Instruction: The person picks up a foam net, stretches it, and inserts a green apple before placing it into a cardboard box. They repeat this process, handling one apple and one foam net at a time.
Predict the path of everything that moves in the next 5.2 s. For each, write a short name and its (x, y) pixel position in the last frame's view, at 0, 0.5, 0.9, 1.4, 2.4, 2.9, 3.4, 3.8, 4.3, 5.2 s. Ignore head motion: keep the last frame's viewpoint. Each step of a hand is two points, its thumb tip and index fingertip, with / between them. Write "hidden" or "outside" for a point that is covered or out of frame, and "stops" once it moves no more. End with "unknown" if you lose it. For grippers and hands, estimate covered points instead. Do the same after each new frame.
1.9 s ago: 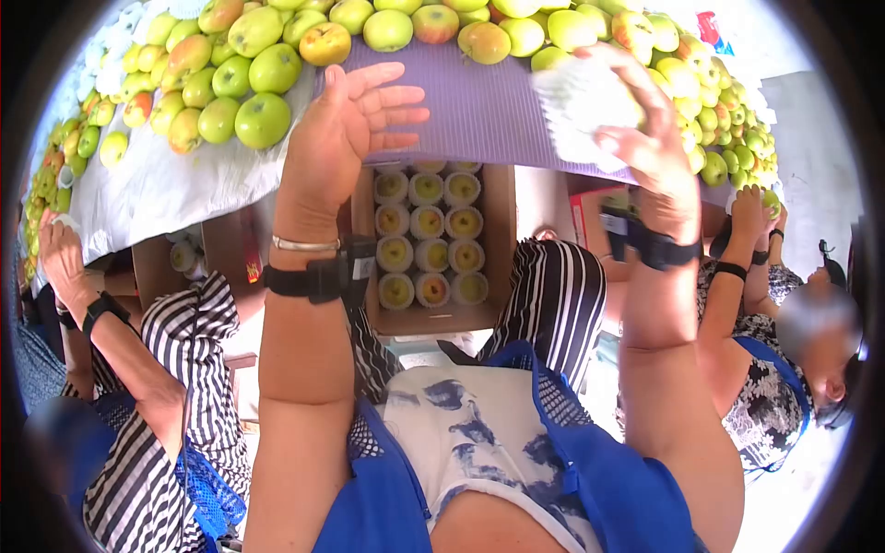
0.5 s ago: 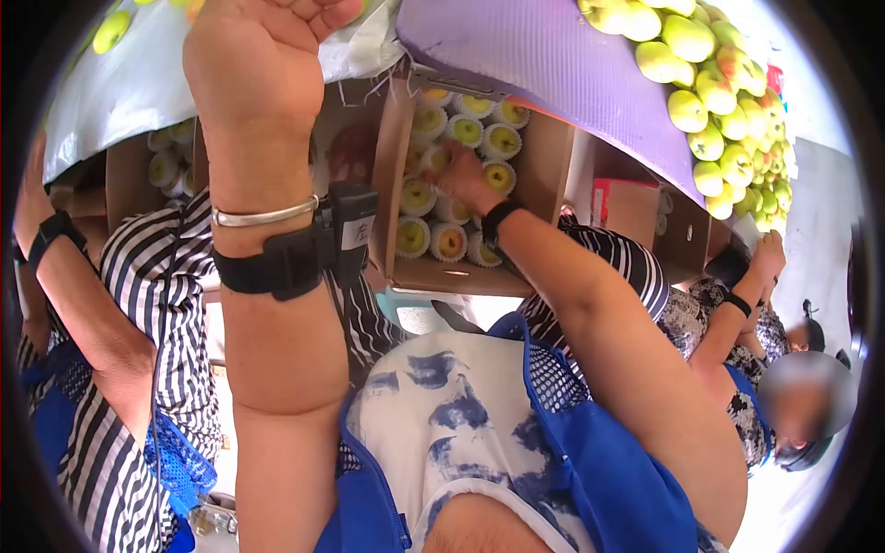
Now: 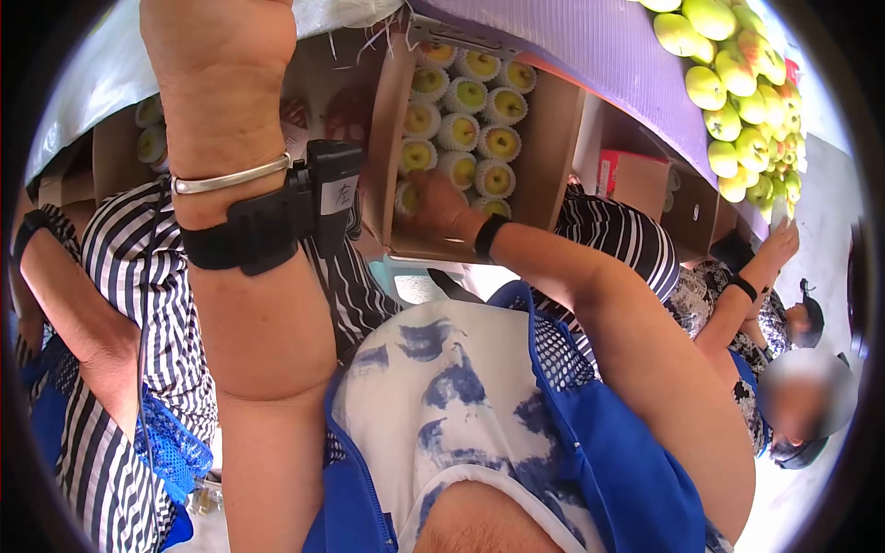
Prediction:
green apple wrapped in white foam net: (411, 198) (408, 208) (412, 205) (412, 205) (440, 137) (417, 125) (414, 125) (419, 130) (427, 125) (427, 125)
right hand: (403, 221)/(410, 180) (409, 229)/(411, 184) (417, 229)/(422, 177) (409, 225)/(418, 181) (436, 155)/(446, 112) (408, 138)/(425, 99) (413, 125)/(412, 91) (423, 141)/(423, 122) unknown

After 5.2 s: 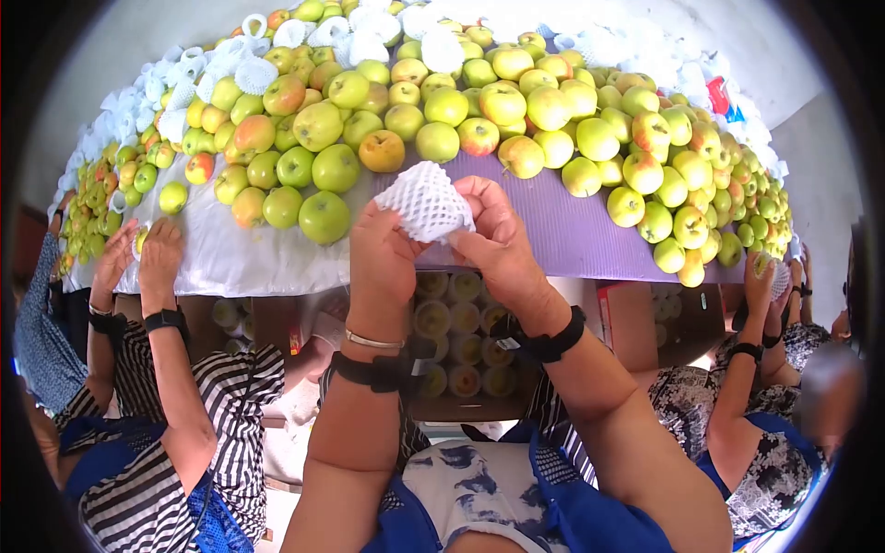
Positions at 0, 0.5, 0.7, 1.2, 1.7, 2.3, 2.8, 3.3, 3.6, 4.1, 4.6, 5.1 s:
white foam net: (426, 202) (517, 205) (548, 210) (514, 239) (510, 221) (476, 227) (470, 223) (455, 247) (486, 295) (493, 283) (459, 235) (421, 207)
left hand: (395, 210)/(408, 178) (444, 218)/(449, 211) (434, 201)/(441, 198) (491, 227)/(490, 212) (444, 193)/(472, 181) (461, 211)/(441, 177) (463, 218)/(473, 188) (437, 210)/(461, 228) (393, 258)/(444, 303) (355, 251)/(417, 307) (392, 206)/(435, 188) (374, 208)/(379, 194)
right hand: (449, 229)/(453, 196) (550, 180)/(536, 174) (561, 180)/(547, 178) (515, 194)/(501, 199) (516, 202)/(508, 193) (494, 214)/(512, 182) (457, 272)/(445, 251) (430, 276)/(432, 267) (426, 298)/(432, 282) (428, 284)/(444, 275) (448, 260)/(455, 253) (499, 208)/(514, 176)

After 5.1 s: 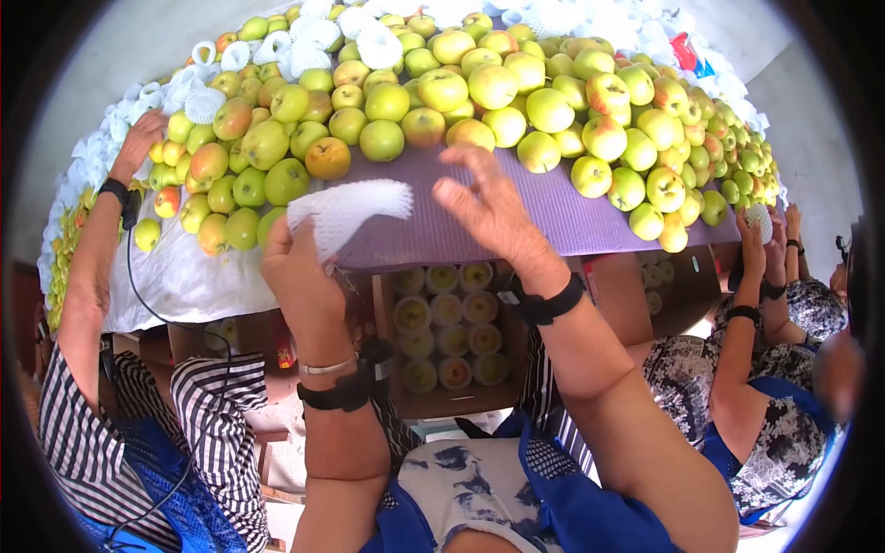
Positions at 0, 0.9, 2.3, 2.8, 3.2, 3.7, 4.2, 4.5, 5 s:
white foam net: (346, 210) (333, 211) (393, 205) (403, 185) (407, 184) (420, 186) (393, 173) (390, 173) (421, 191)
yellow-green apple: (470, 137) (460, 167) (431, 189) (440, 190) (427, 195) (429, 212) (394, 199) (380, 197) (414, 201)
left hand: (307, 218)/(311, 203) (312, 211)/(309, 216) (374, 206)/(374, 205) (418, 225)/(416, 219) (421, 217)/(400, 203) (429, 220)/(394, 178) (383, 209)/(354, 182) (381, 209)/(361, 179) (397, 204)/(390, 176)
right hand: (435, 198)/(450, 161) (459, 180)/(477, 143) (427, 206)/(423, 178) (424, 217)/(446, 166) (419, 224)/(436, 163) (447, 192)/(439, 180) (426, 203)/(434, 184) (409, 215)/(408, 210) (453, 167)/(462, 166)

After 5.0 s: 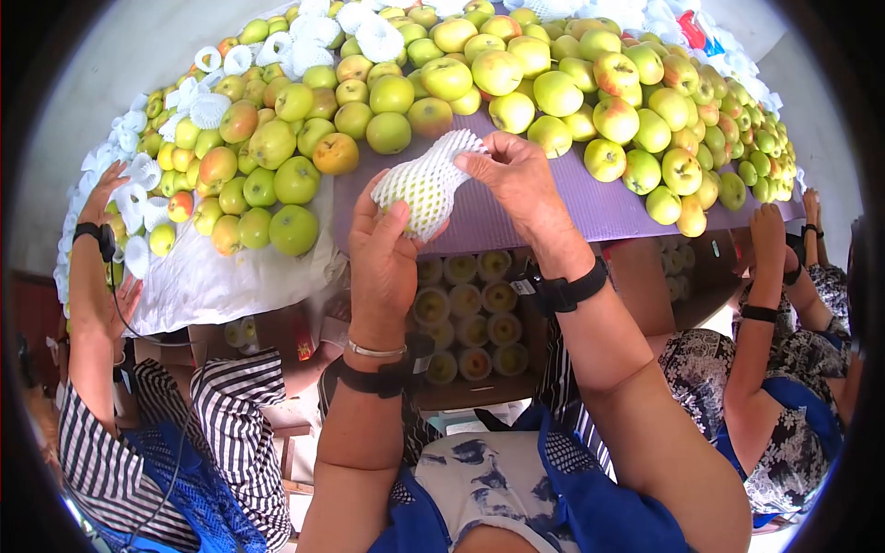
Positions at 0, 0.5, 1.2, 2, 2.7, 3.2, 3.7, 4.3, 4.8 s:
white foam net: (426, 185) (439, 188) (409, 190) (374, 198) (441, 218) (427, 206) (403, 202) (443, 243) (435, 234)
yellow-green apple: (416, 198) (429, 200) (409, 200) (376, 186) (448, 206) (430, 194) (403, 190) (445, 243) (437, 234)
left hand: (400, 200)/(393, 172) (403, 199)/(418, 178) (413, 206)/(399, 186) (337, 202)/(369, 172) (408, 212)/(429, 185) (391, 218)/(391, 171) (355, 206)/(386, 169) (394, 203)/(439, 196) (388, 200)/(431, 191)
right hand: (458, 159)/(467, 157) (447, 173)/(450, 157) (427, 203)/(417, 178) (389, 251)/(384, 246) (456, 168)/(448, 160) (464, 164)/(456, 167) (458, 180)/(452, 176) (455, 184)/(446, 195) (450, 185)/(441, 182)

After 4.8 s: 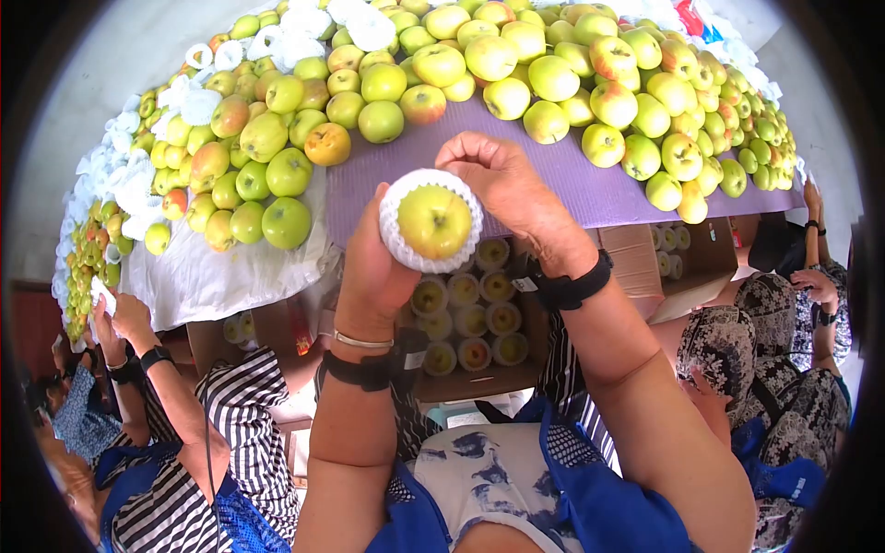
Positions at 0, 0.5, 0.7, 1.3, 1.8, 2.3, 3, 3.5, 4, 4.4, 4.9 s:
white foam net: (430, 221) (409, 210) (428, 197) (437, 363) (437, 334) stops
yellow-green apple: (433, 221) (428, 205) (448, 189) (441, 356) (436, 333) stops
white foam net: (369, 29) (369, 29) (369, 29) (369, 29) (369, 29) (369, 29) (369, 29) (369, 29) (369, 29) (370, 22) (399, 184)
left hand: (381, 186)/(425, 177) (371, 184)/(414, 175) (348, 179)/(412, 185) (244, 213)/(309, 195) (206, 255)/(270, 228) (205, 272)/(269, 243) (210, 270)/(275, 251) (239, 256)/(286, 244) (275, 218)/(315, 214) (281, 209)/(320, 206) (347, 201)/(363, 174)
right hand: (444, 170)/(435, 167) (424, 240)/(396, 178) (446, 220)/(419, 160) (430, 381)/(428, 334) (423, 344)/(442, 317) (422, 338)/(443, 315) (421, 340)/(441, 313) (435, 359)/(441, 349) (368, 77)/(371, 59) (347, 44)/(355, 36) (410, 181)/(406, 167)

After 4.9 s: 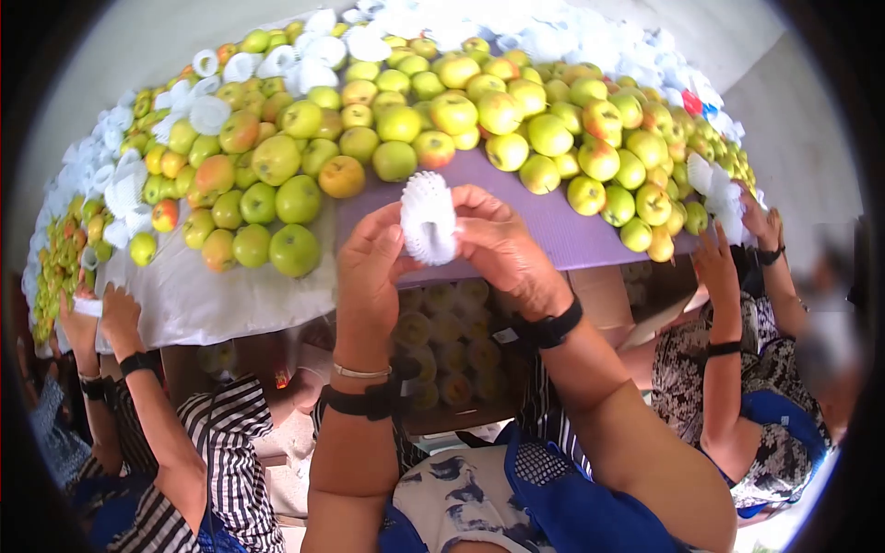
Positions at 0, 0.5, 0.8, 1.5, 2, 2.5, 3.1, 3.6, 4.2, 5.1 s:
white foam net: (429, 218) (470, 217) (496, 201) (497, 195) (444, 240) (435, 249) (477, 334) (448, 264) (440, 261) (447, 245)
left hand: (391, 227)/(400, 205) (447, 230)/(442, 220) (481, 240)/(469, 241) (434, 208)/(460, 227) (422, 221)/(421, 198) (425, 225)/(443, 226) (454, 306)/(475, 332) (343, 248)/(426, 243) (407, 252)/(420, 230) (399, 232)/(408, 222)
right hand: (452, 215)/(446, 203) (468, 248)/(461, 223) (500, 204)/(519, 206) (520, 206)/(524, 181) (490, 243)/(482, 189) (437, 290)/(424, 283) (418, 312)/(431, 294) (424, 275)/(424, 261) (439, 285)/(437, 268) (466, 259)/(464, 229)

